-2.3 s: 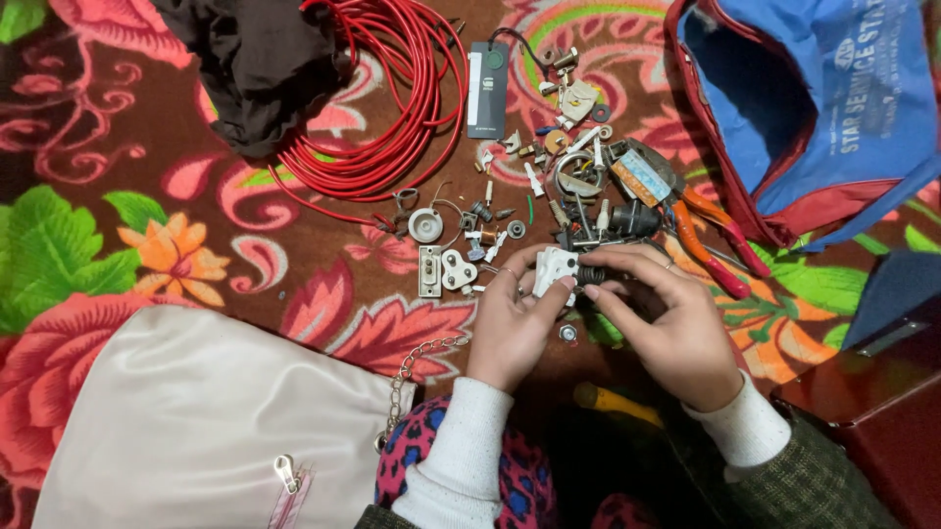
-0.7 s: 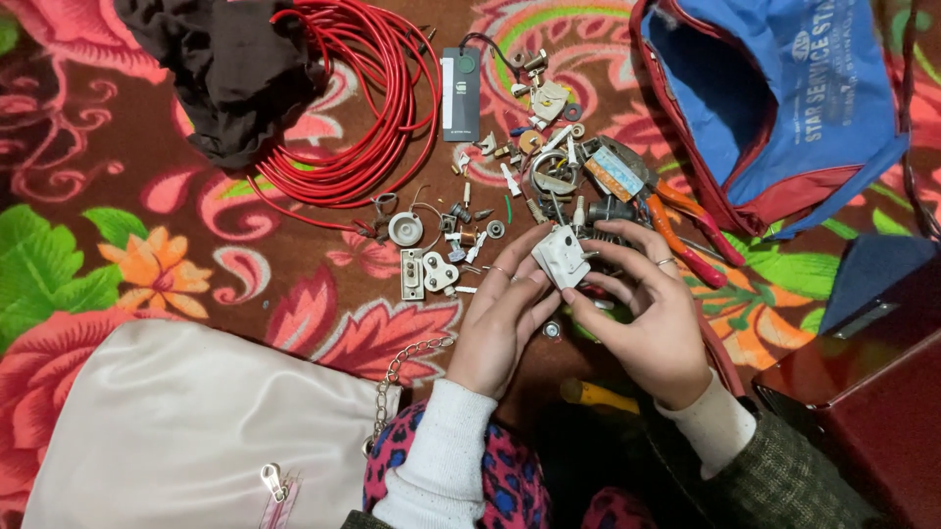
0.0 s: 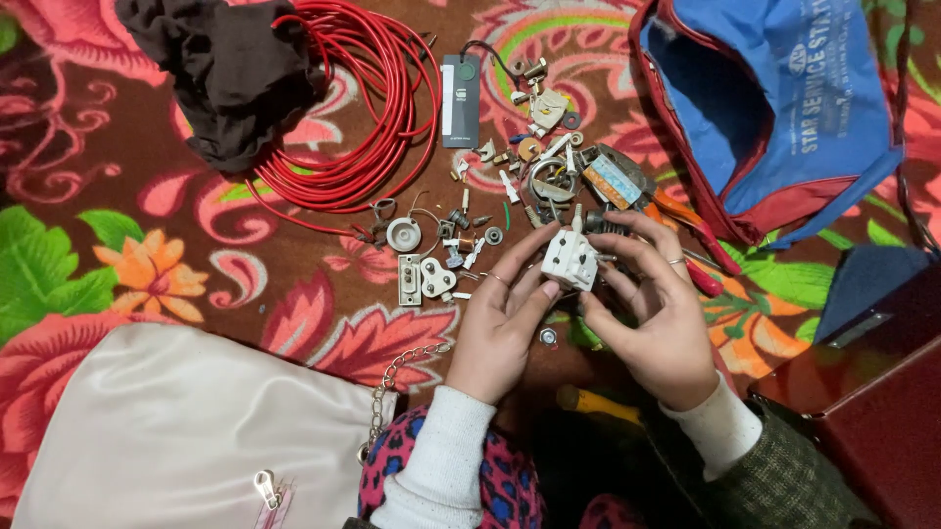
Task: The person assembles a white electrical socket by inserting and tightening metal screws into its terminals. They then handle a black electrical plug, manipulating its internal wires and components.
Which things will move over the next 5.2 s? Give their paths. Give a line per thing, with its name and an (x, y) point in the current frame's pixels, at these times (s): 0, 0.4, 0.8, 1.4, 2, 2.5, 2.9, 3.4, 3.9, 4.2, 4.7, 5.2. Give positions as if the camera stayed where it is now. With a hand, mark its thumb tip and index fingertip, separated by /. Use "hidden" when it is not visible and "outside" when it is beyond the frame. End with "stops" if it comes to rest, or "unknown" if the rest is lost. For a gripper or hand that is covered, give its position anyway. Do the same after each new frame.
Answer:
white plug-in socket adapter: (570, 259) (566, 256) (554, 259) (563, 269) (543, 278) (543, 303) (562, 284) (588, 264) (565, 274) (580, 263) (562, 317) (559, 306)
left hand: (554, 286)/(548, 223) (556, 284)/(553, 224) (572, 285)/(551, 229) (572, 290)/(559, 242) (533, 271)/(543, 237) (530, 289)/(550, 254) (547, 276)/(558, 261) (518, 255)/(580, 325) (467, 245)/(567, 295) (487, 249)/(588, 317) (459, 241)/(579, 280) (468, 243)/(576, 284)
right hand: (575, 302)/(590, 242) (568, 298)/(584, 240) (558, 304)/(576, 249) (577, 286)/(585, 249) (610, 260)/(613, 256) (574, 295)/(561, 276) (600, 269)/(575, 275) (628, 260)/(607, 278) (593, 274)/(582, 297) (618, 258)/(603, 279) (586, 283)/(579, 309) (589, 283)/(584, 310)

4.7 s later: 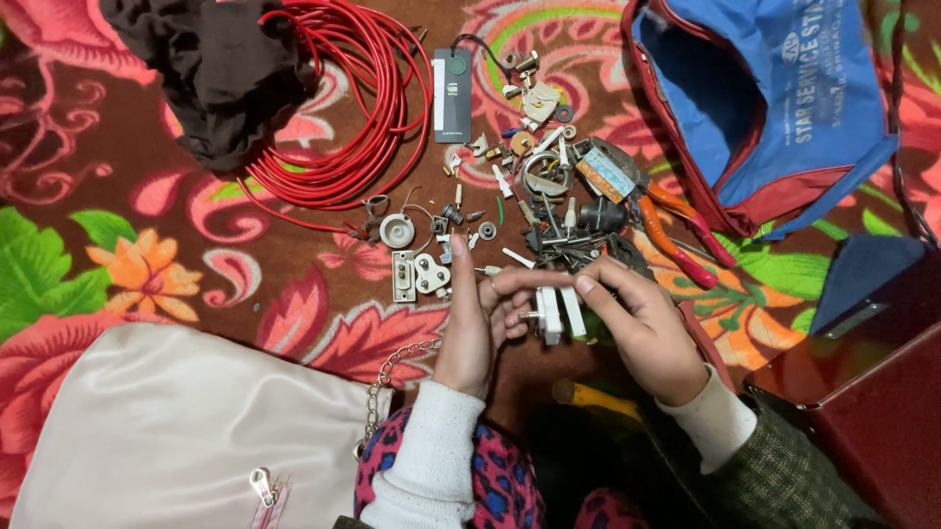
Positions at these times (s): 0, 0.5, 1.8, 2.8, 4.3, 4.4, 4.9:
white plug-in socket adapter: (559, 313) (555, 302) (553, 304) (557, 299) (544, 291) (542, 293) (550, 302)
stubby black ribbed screwdriver: hidden hidden hidden hidden (634, 279) (614, 289) (596, 302)
left hand: (453, 237)/(575, 275) (462, 239)/(572, 279) (605, 333)/(585, 264) (586, 322)/(573, 268) (562, 310)/(544, 260) (562, 310)/(545, 261) (561, 310)/(560, 269)
right hand: (582, 278)/(576, 305) (585, 279)/(580, 305) (586, 283)/(585, 316) (594, 278)/(589, 311) (594, 268)/(589, 256) (572, 277)/(568, 265) (546, 285)/(538, 293)

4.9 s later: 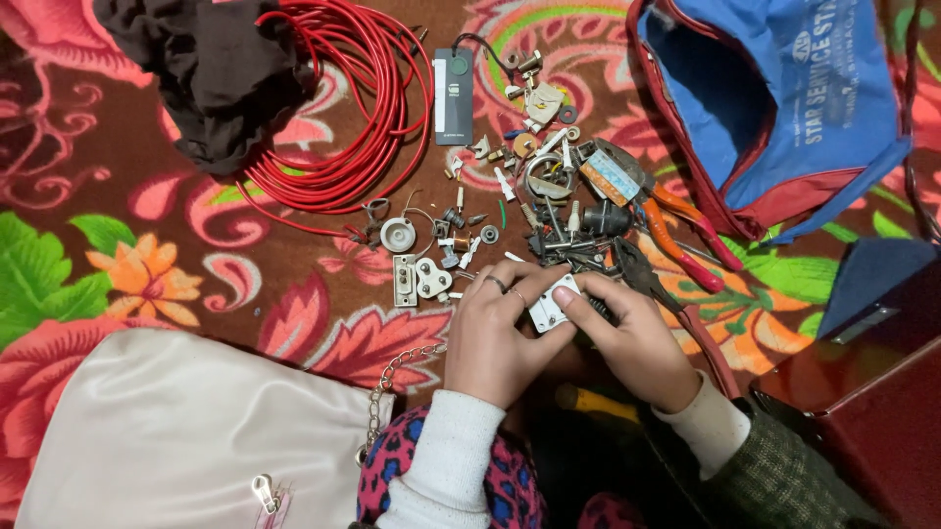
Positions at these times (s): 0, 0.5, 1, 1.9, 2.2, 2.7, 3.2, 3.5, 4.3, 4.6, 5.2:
white plug-in socket adapter: (553, 306) (559, 299) (541, 288) (533, 304) (508, 281) (508, 299) (513, 300) (503, 299) stops
black round plug body with wire stubs: (615, 220) (615, 220) (615, 220) (615, 220) (615, 220) (615, 220) (615, 220) (615, 220) (615, 220) (616, 219) (614, 316)
stubby black ribbed screwdriver: (600, 306) (645, 295) (626, 296) (618, 312) (614, 290) (568, 310) (537, 315) stops
left hand: (564, 314)/(563, 272) (558, 325)/(554, 271) (551, 314)/(535, 255) (538, 326)/(537, 270) (517, 302)/(502, 249) (520, 320)/(498, 273) (552, 325)/(499, 247) (548, 290)/(509, 241) (530, 285)/(514, 250) (529, 288)/(517, 255) (596, 317)/(573, 250)
right hand: (549, 288)/(541, 296) (585, 293)/(602, 270) (564, 288)/(564, 270) (578, 303)/(571, 295) (593, 273)/(580, 261) (548, 295)/(537, 282) (664, 249)/(671, 252) (667, 223)/(643, 212) (614, 234)/(622, 189) (617, 235)/(612, 192) (610, 264)/(579, 258)

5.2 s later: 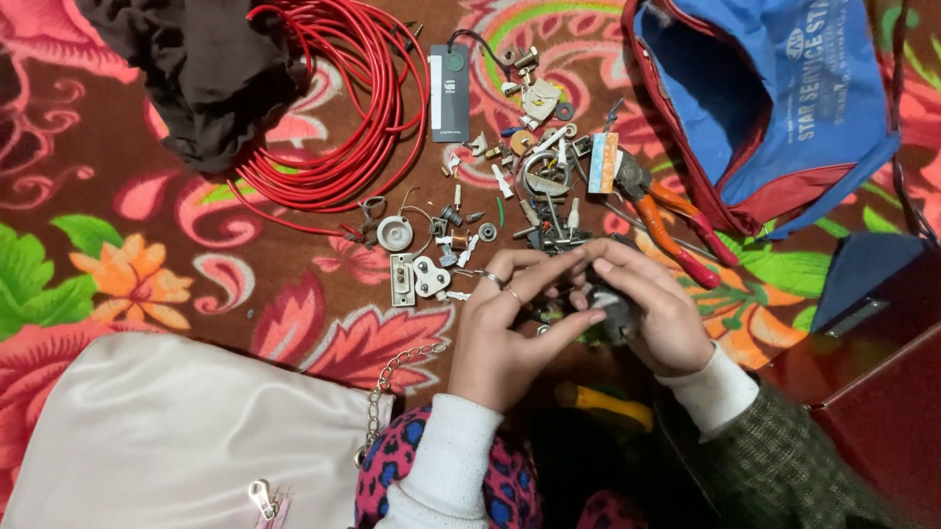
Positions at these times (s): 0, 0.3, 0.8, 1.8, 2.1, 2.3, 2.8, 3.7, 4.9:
black round plug body with wire stubs: (612, 314) hidden hidden (385, 248) (473, 277) (463, 283) (517, 271) (588, 293) (555, 296)
black domed plug cap: hidden hidden hidden hidden (449, 274) (447, 272) (493, 265) (568, 300) (530, 297)
left hand: (595, 315)/(571, 248) (561, 280)/(554, 246) (372, 272)/(372, 253) (396, 258)/(364, 233) (427, 277)/(485, 271) (428, 274)/(482, 258) (475, 265)/(511, 257) (597, 306)/(586, 264) (502, 275)/(504, 310)
right hand: (607, 263)/(576, 257) (580, 264)/(563, 255) (526, 338)/(508, 306) (554, 299)/(514, 286) (603, 282)/(603, 235) (583, 274)/(579, 232) (544, 278)/(537, 254) (625, 264)/(597, 265) (572, 274)/(541, 303)

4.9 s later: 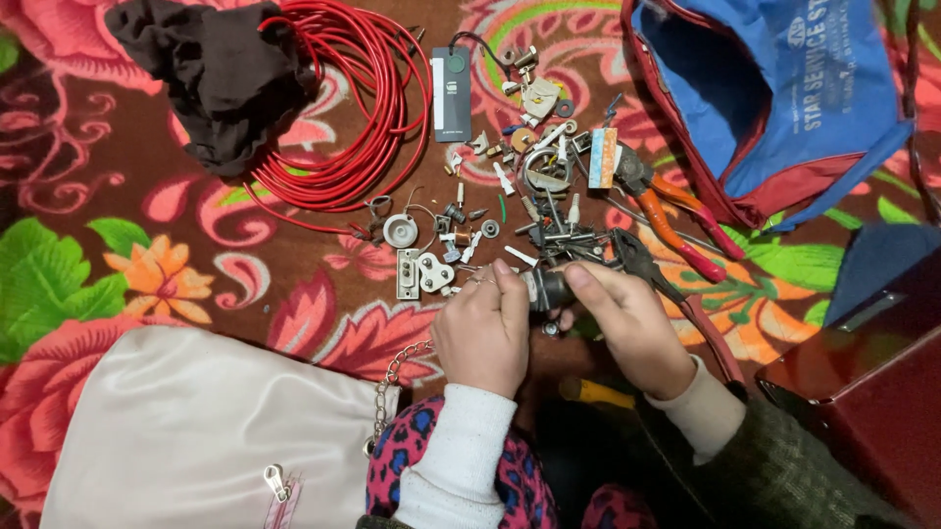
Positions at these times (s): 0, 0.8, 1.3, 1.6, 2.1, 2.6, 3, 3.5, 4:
black round plug body with wire stubs: (554, 288) (552, 289) (559, 256) (564, 252) (576, 248) (545, 263) (565, 272) (552, 261) (548, 266)
black domed plug cap: (532, 289) (516, 287) (495, 252) (497, 252) (521, 258) (509, 253) (492, 247) stops
left hand: (503, 268)/(507, 303) (481, 249)/(530, 300) (464, 244)/(497, 250) (508, 255)/(487, 231) (533, 270)/(505, 256) (513, 261)/(507, 238) (551, 278)/(557, 252) (547, 276)/(544, 232) (540, 271)/(541, 241)
right hand: (572, 266)/(543, 296) (545, 308)/(543, 263) (565, 266)/(556, 223) (580, 262)/(569, 223) (582, 264)/(587, 216) (554, 281)/(561, 223) (573, 294)/(579, 230) (591, 263)/(580, 226) (568, 275)/(569, 260)

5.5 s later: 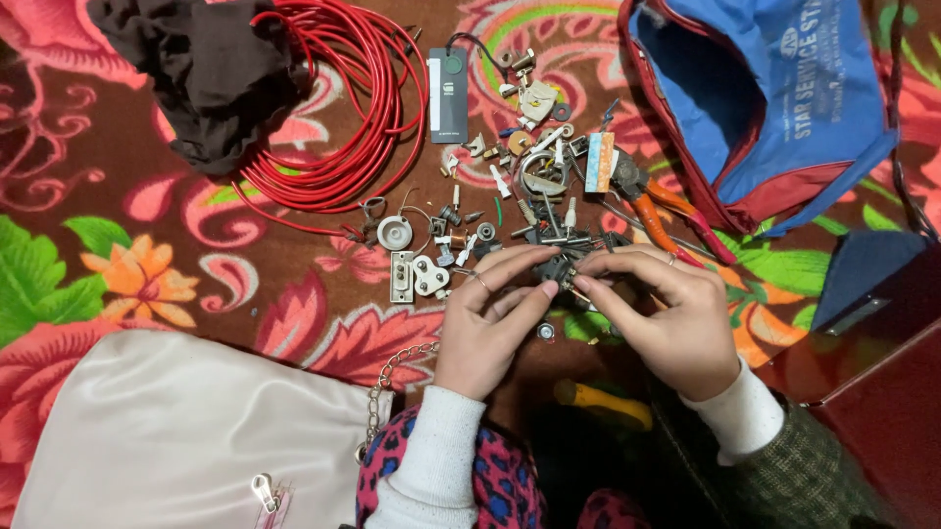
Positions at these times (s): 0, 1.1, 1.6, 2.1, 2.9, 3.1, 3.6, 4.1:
left hand: (557, 289)/(552, 252) (569, 295)/(555, 257) (575, 302)/(558, 265) (570, 295)/(550, 248) (570, 305)/(555, 262) (569, 303)/(554, 260) (566, 296)/(547, 255) (568, 299)/(547, 270)

